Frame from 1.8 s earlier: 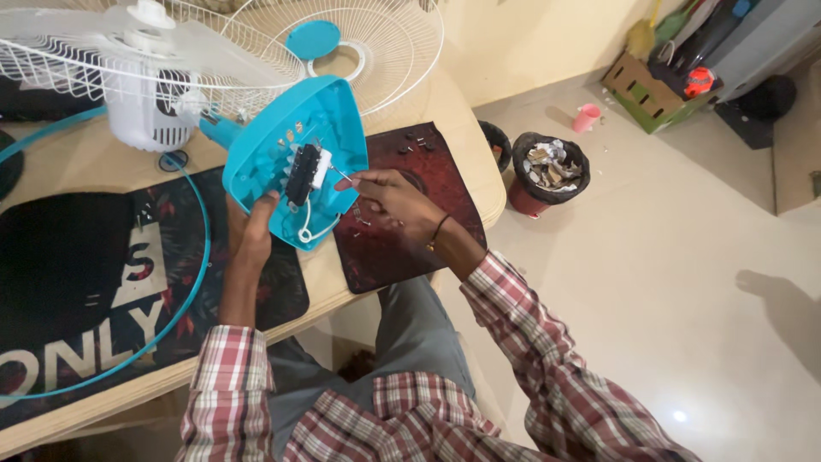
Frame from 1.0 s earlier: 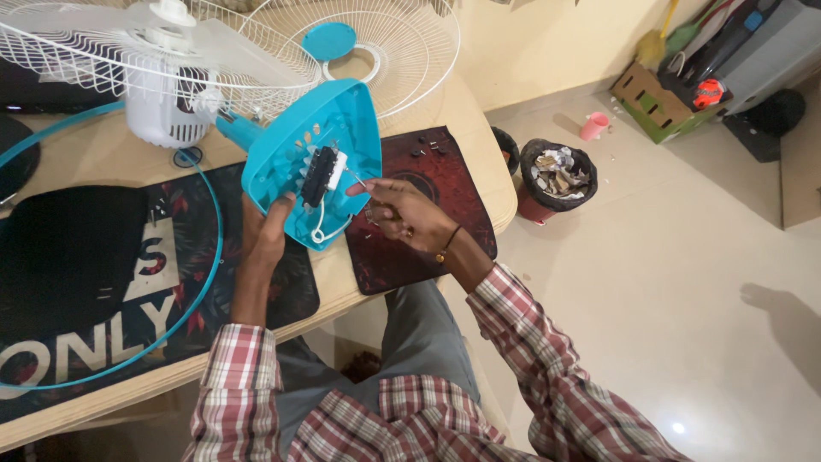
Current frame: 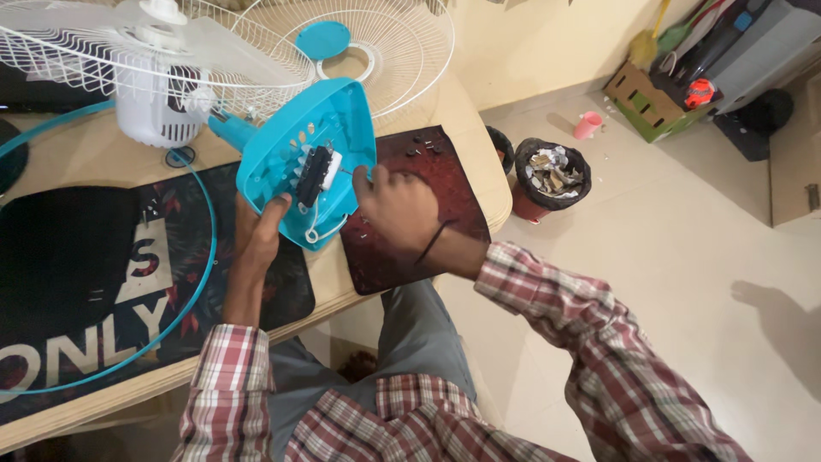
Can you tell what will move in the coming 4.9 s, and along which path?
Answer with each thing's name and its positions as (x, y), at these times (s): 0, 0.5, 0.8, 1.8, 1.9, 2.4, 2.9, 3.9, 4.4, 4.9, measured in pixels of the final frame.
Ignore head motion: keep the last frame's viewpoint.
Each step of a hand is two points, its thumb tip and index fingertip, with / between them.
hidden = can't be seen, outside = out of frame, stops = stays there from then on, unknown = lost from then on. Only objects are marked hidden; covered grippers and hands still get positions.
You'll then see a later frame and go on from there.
yellow-handled screwdriver: (361, 178) (372, 184) (369, 202) (367, 201) (366, 202) (366, 201) (365, 185) (380, 203) (371, 206) (367, 206)
left hand: (284, 198)/(285, 168) (285, 200)/(287, 175) (287, 200)/(291, 182) (287, 202)/(293, 187) (288, 201)/(294, 189) (286, 203)/(293, 188) (284, 205)/(289, 181) stops
right hand: (376, 196)/(369, 170) (367, 185)/(358, 178) (372, 192)/(350, 200) (370, 190)/(347, 195) (371, 192)/(348, 198) (369, 192)/(344, 198) (367, 187)/(363, 205) (379, 190)/(355, 196) (364, 188)/(343, 194) (363, 189)/(341, 198)

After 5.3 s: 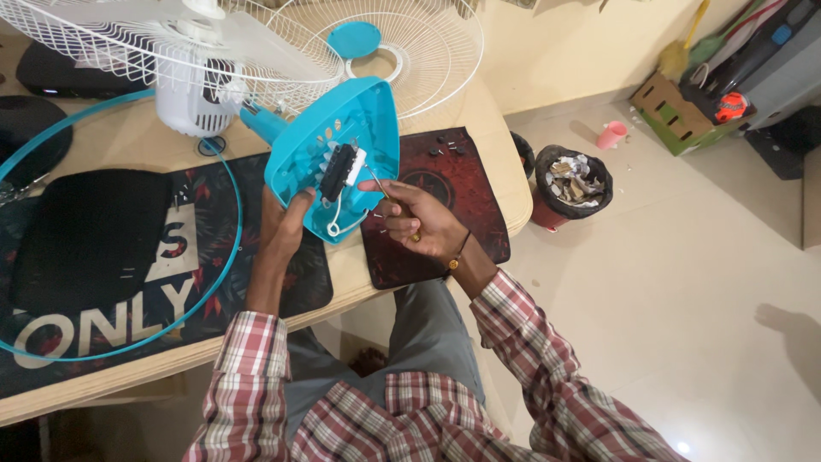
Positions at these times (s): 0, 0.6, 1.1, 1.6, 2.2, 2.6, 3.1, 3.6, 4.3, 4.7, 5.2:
yellow-handled screwdriver: (389, 199) (389, 198) (384, 172) (381, 170) (393, 201) (386, 202) (383, 173) (412, 192) (401, 201) (402, 194) (399, 192)
left hand: (310, 192)/(313, 168) (309, 191)/(312, 165) (309, 193)/(313, 171) (306, 191)/(311, 168) (309, 191)/(312, 166) (308, 191)/(313, 168) (307, 191)/(312, 167) (308, 193)/(311, 168) (303, 192)/(298, 160) stops
right hand: (388, 183)/(365, 189) (388, 184)/(364, 190) (382, 173)/(378, 178) (396, 183)/(385, 160) (390, 183)/(370, 192) (382, 184)/(365, 195) (380, 178)/(376, 184) (407, 211)/(391, 164) (416, 220)/(405, 213) (422, 203)/(406, 204) (418, 200)/(400, 202)

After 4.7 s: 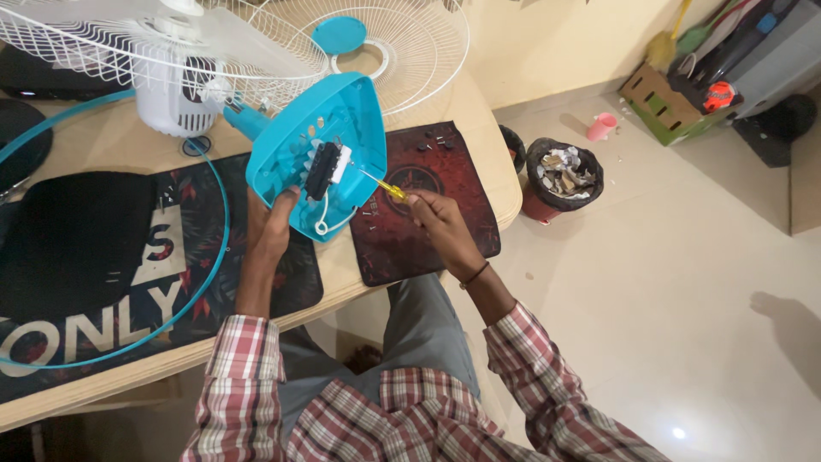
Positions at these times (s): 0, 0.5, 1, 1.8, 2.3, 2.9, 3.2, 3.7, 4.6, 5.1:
black and white wired switch assembly: (326, 168) (327, 169) (326, 168) (328, 167) (326, 168) (328, 169) (328, 168) (329, 169) (329, 172) (360, 248)
right hand: (413, 199)/(397, 200) (409, 196)/(391, 198) (409, 191)/(402, 175) (418, 195)/(404, 195) (409, 198)/(389, 209) (406, 198)/(386, 208) (405, 198)/(386, 209) (406, 196)/(387, 209) (409, 203)/(392, 178) (390, 197)/(391, 185)

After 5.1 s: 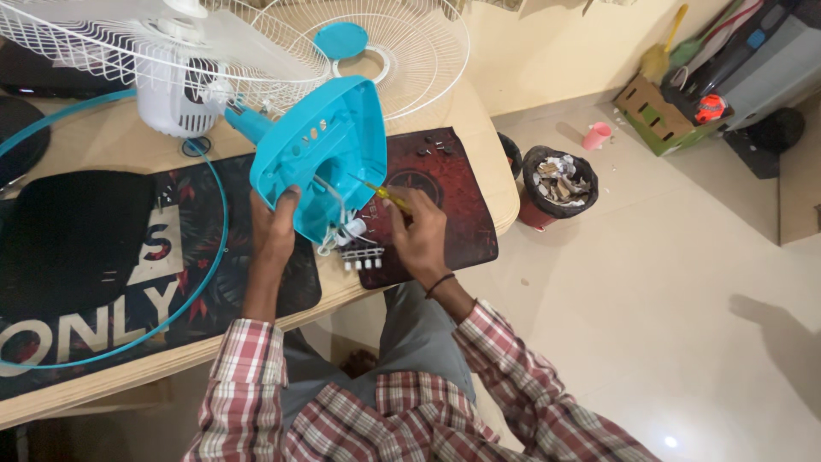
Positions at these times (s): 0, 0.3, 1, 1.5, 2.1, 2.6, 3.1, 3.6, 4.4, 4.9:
teal and white table fan: (289, 132) (290, 131) (274, 149) stops
yellow-handled screwdriver: (386, 195) (384, 202) (420, 207) (412, 215) (393, 221) (370, 226) (349, 229) (371, 216) (406, 196) (408, 203)
black and white wired switch assembly: (361, 253) (361, 253) (353, 233) (346, 236) (337, 239) (334, 215) (329, 206) (323, 213) (323, 214) (347, 221)
left hand: (295, 191)/(293, 169) (294, 183)/(275, 162) (382, 254)/(356, 214) (370, 249)/(346, 213) (344, 245)/(330, 216) (345, 225)/(332, 190) (341, 210)/(331, 189) (331, 219)/(323, 199) (329, 220)/(322, 202) (356, 235)/(347, 209)
right hand: (389, 201)/(390, 190) (386, 208)/(388, 199) (415, 221)/(424, 209) (406, 225)/(404, 221) (389, 231)/(392, 226) (366, 236)/(365, 230) (343, 239)/(344, 229) (325, 233)/(330, 227) (397, 199)/(405, 198) (406, 213)/(406, 194)

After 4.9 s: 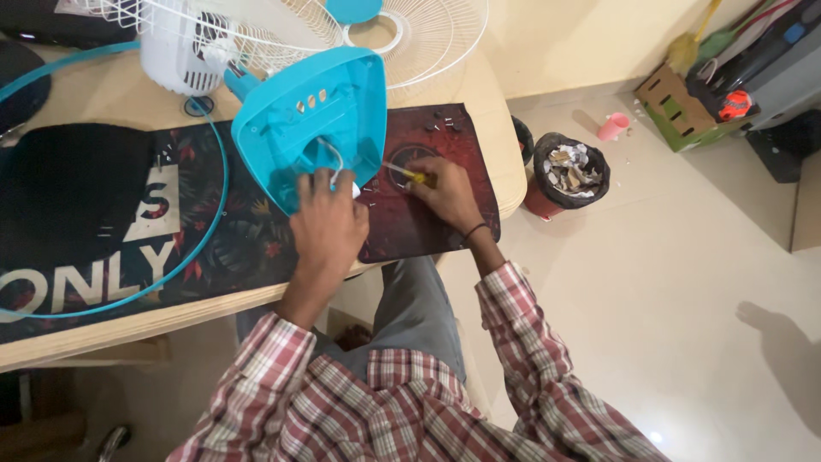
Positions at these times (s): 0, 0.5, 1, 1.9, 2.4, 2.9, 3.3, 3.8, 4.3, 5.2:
teal and white table fan: (282, 100) (282, 100) (282, 100) (271, 105) (257, 84) (220, 61) (270, 104) (270, 103) (264, 105) (217, 62)
yellow-handled screwdriver: (413, 176) (424, 159) (422, 168) stops
black and white wired switch assembly: (349, 190) (348, 196) (338, 207) (327, 221) (318, 200) (317, 190) (324, 185) (323, 197) (344, 202) (317, 221)
left hand: (357, 204)/(350, 177) (362, 206)/(346, 169) (366, 226)/(346, 190) (302, 184)/(257, 148) (263, 152)/(258, 140) (231, 139)/(226, 126) (268, 167)/(263, 160) (282, 172)/(262, 159) (255, 162)/(254, 161) (199, 132)/(201, 123)
right hand: (409, 187)/(411, 168) (432, 166)/(427, 153) (412, 200)/(409, 178) (314, 250)/(328, 185) (313, 221)/(317, 171) (308, 218)/(317, 174) (316, 200)/(325, 162) (315, 211)/(331, 178) (327, 220)/(338, 185) (309, 256)/(334, 176)

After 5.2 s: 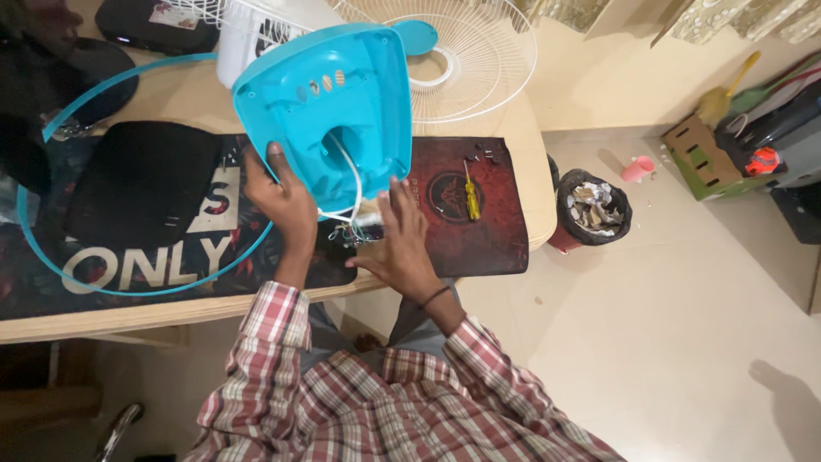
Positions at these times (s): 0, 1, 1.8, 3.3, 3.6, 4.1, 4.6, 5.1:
teal and white table fan: (305, 87) (248, 71) (158, 63) (186, 97) (195, 110) (212, 133) (216, 153) (238, 156)
black and white wired switch assembly: (363, 232) (323, 250) (256, 260) (235, 262) (238, 267) (236, 288) stops
left hand: (274, 144)/(274, 136) (200, 126)/(207, 120) (94, 110)/(99, 98) (91, 147)/(123, 134) (83, 161)/(122, 151) (102, 169)/(133, 159) (112, 185)/(150, 181) (121, 184)/(159, 187)
right hand: (351, 264)/(384, 192) (485, 108)/(514, 107) (484, 111)/(534, 91) (332, 38)/(323, 38) (351, 54)/(339, 43) (366, 79)/(350, 80) (348, 137)/(332, 140) (317, 132)/(311, 139)

